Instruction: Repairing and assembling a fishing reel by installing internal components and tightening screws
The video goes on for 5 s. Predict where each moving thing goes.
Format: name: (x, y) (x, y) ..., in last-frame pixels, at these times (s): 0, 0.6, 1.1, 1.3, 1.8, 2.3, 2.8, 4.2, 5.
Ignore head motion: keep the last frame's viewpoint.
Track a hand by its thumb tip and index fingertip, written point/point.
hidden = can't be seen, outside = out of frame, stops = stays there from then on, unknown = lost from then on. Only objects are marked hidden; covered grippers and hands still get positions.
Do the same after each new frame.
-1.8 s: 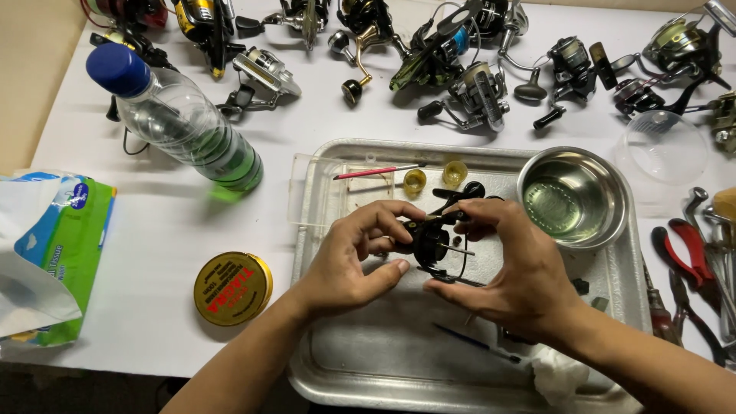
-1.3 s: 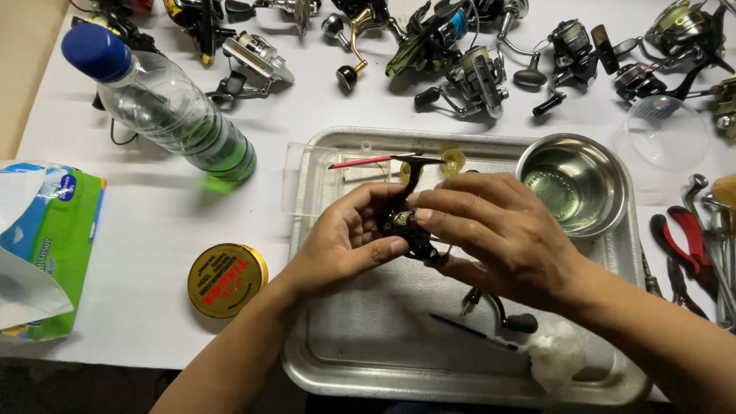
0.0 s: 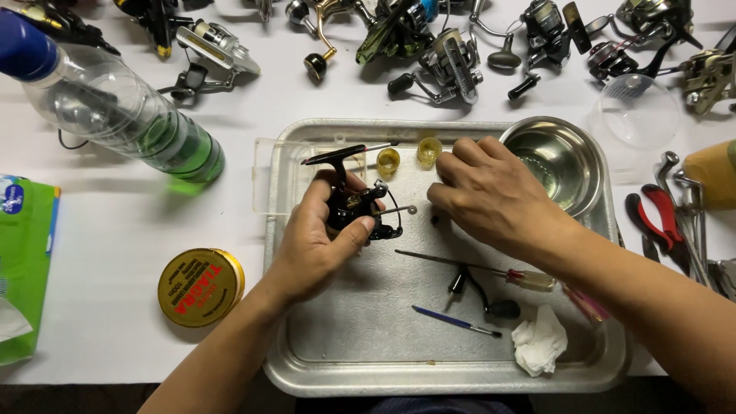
black fishing reel body: (344, 201) (359, 187) (394, 190) (388, 188) (372, 177) (392, 195) (363, 183) (385, 197) (407, 217)
black reel rotor with bail wire: (376, 213) (389, 206) (416, 209) (413, 208) (399, 199) (419, 224) (409, 297) (399, 296) (399, 296)
small metal nut: hidden (521, 213) (505, 206) (507, 203) (451, 240) stops
small black bushing: (435, 220) (435, 220) (435, 220) (435, 220) (435, 220) (435, 220) (435, 220) (458, 216) (437, 229)
left hand: (368, 220)/(363, 190) (387, 215)/(380, 182) (424, 214)/(415, 179) (416, 213)/(410, 179) (385, 186)/(391, 170) (397, 198)/(419, 186) (361, 181)/(378, 165) (393, 205)/(407, 185) (411, 232)/(423, 210)
right hand: (447, 189)/(455, 201) (522, 228)/(536, 221) (504, 218)/(514, 198) (509, 213)/(519, 195) (450, 245)/(458, 233) (422, 243)/(418, 200) (417, 287)/(424, 222) (456, 220)/(463, 207) (440, 230)/(437, 217)

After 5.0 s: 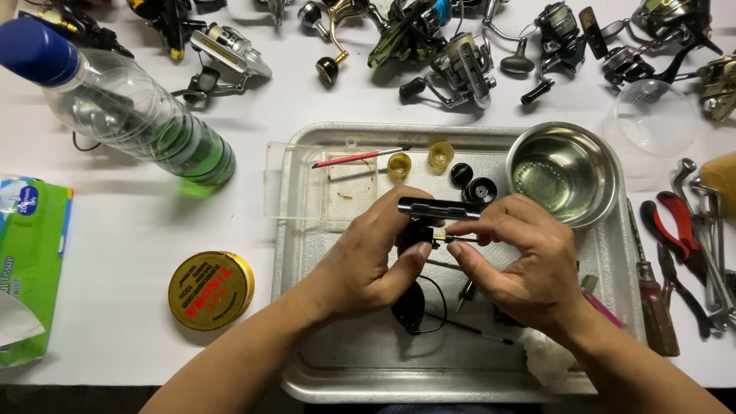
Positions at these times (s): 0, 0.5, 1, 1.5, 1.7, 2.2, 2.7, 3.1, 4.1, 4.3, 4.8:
black fishing reel body: (421, 228) (416, 241) (320, 179) (288, 168) (289, 170) (313, 177) (329, 185) (371, 205) (393, 245) (406, 266) (415, 273)
red-handled paintbrush: (360, 156) (360, 156) (360, 156) (349, 157) (363, 127) (486, 93) (456, 129) (469, 138) (562, 147) (562, 211) (499, 254)
small black bushing: (449, 238) (440, 238) (351, 170) (323, 158) (325, 160) (349, 173) (371, 185) (390, 196) (418, 231) (429, 249) (432, 258)
left hand: (425, 243)/(437, 221) (413, 259)/(431, 226) (332, 189)/(327, 155) (303, 178)/(289, 144) (303, 184)/(290, 145) (326, 189)/(316, 157) (335, 198)/(333, 160) (370, 224)/(373, 182) (389, 258)/(401, 211) (393, 273)/(410, 234) (401, 274)/(420, 238)
right hand: (453, 240)/(450, 227) (466, 237)/(464, 217) (468, 168)/(473, 151) (355, 152)/(379, 152) (371, 127)/(381, 125) (474, 113)/(469, 100) (443, 142)/(441, 127) (444, 149)/(454, 142) (541, 156)/(554, 137) (551, 226)/(571, 190) (481, 260)/(487, 248)

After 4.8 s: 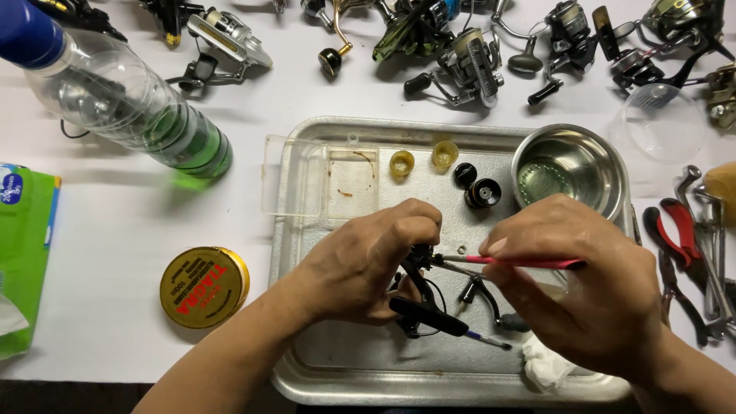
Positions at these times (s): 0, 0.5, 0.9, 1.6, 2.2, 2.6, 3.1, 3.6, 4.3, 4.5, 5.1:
black fishing reel body: (420, 276) (419, 280) (417, 282) (417, 287) (419, 288) (418, 286) (416, 279) (417, 278) (417, 301) (419, 293) (408, 212)
red-handled paintbrush: (513, 261) (502, 268) (496, 256) (496, 263) (498, 268) (496, 267) (551, 248) (544, 233) (369, 149) (369, 153) (391, 170)
small black bushing: (437, 260) (437, 261) (436, 262) hidden hidden hidden (439, 260) (439, 261) (437, 248) (436, 244) (434, 234)
left hand: (404, 276)/(428, 241) (412, 277)/(429, 244) (410, 282)/(430, 247) (401, 284)/(434, 247) (399, 286)/(433, 246) (402, 284)/(433, 245) (396, 285)/(429, 242) (402, 286)/(431, 242) (422, 311)/(440, 275) (414, 303)/(436, 266) (414, 229)/(406, 208)
right hand: (491, 266)/(498, 254) (476, 270)/(488, 262) (476, 262)/(481, 252) (471, 269)/(474, 260) (470, 272)/(475, 263) (471, 271)/(475, 262) (528, 252)/(545, 241) (519, 240)/(539, 225) (368, 149)/(368, 139) (371, 159)/(370, 144) (510, 189)/(502, 178)

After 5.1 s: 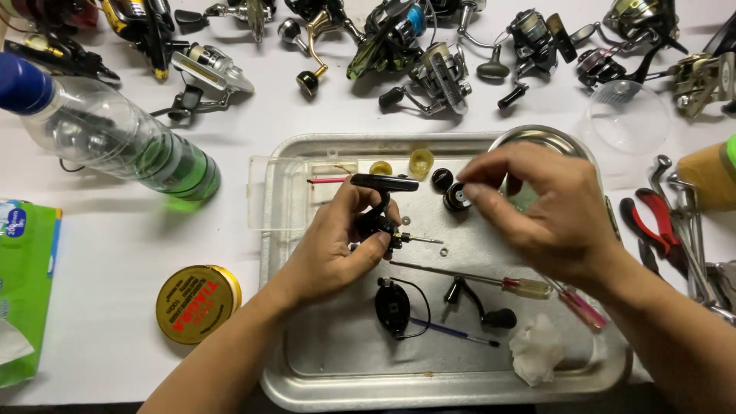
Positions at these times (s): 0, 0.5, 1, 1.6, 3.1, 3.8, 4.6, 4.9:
black fishing reel body: (379, 219) (394, 230) (395, 233) (372, 203) (375, 201) (392, 218) stops
black reel rotor with bail wire: (396, 307) (396, 307) (396, 307) (396, 307) (483, 231) (457, 237) (436, 235) (431, 233)
small black bushing: (405, 237) (418, 247) (412, 248) (392, 221) (402, 215) hidden hidden hidden
left hand: (386, 233)/(377, 214) (401, 249)/(399, 206) (404, 250)/(401, 218) (380, 210)/(382, 197) (383, 213)/(383, 184) (395, 228)/(401, 207) (403, 245)/(400, 211) (404, 252)/(395, 217)
right hand: (471, 190)/(462, 180) (423, 254)/(434, 239) (436, 253)/(448, 224) (450, 257)/(458, 256) (478, 275)/(514, 173) (460, 284)/(471, 195) (439, 283)/(448, 195) (437, 285)/(452, 186)

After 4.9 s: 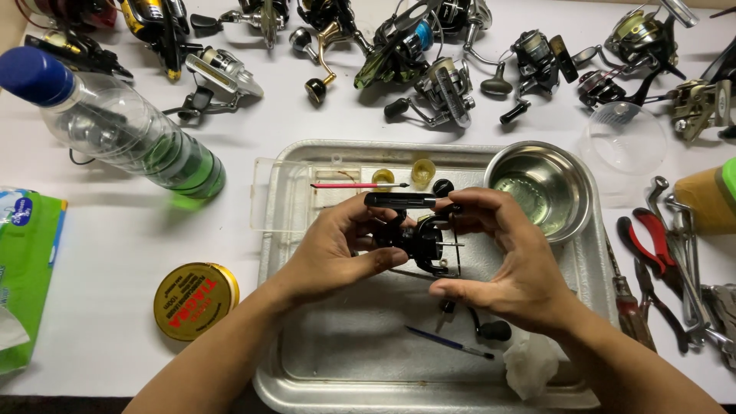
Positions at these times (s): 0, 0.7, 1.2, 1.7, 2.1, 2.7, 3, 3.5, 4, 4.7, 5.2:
black fishing reel body: (393, 228) (394, 230) (394, 232) (378, 218) (357, 203) (373, 224) (375, 227) (378, 227) (385, 230) stops
black reel rotor with bail wire: (429, 241) (424, 249) (422, 251) (412, 229) (393, 216) (396, 238) (398, 240) (399, 241) (405, 243) stops
small metal nut: hidden hidden hidden hidden (437, 262) (459, 248) (451, 245) (431, 248) (421, 250) stops
left hand: (401, 259)/(395, 224) (397, 247)/(398, 219) (399, 264)/(396, 229) (388, 240)/(379, 209) (379, 224)/(362, 198) (398, 252)/(387, 219) (398, 256)/(394, 214) (402, 258)/(387, 227) (410, 268)/(391, 226) (411, 269)/(401, 216) (412, 268)/(410, 213)
right hand: (433, 293)/(451, 197) (430, 292)/(451, 221) (428, 292)/(446, 229) (461, 258)/(468, 188) (445, 265)/(445, 261) (462, 252)/(467, 247) (449, 258)/(450, 242) (427, 257)/(431, 243) (420, 257)/(424, 245) (427, 253)/(426, 245) (424, 256)/(430, 248)

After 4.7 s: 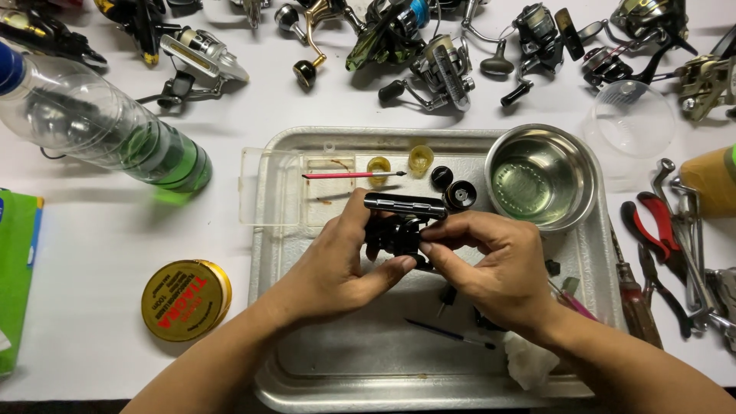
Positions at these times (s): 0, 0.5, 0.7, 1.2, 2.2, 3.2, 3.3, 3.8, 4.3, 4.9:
right hand: (427, 245)/(425, 237) (424, 248)/(429, 239) (426, 246)/(431, 244) (426, 246)/(430, 236) (424, 252)/(442, 246) (426, 249)/(441, 239) (425, 250)/(442, 242) (426, 249)/(453, 236) (426, 251)/(454, 222) (428, 252)/(459, 216)

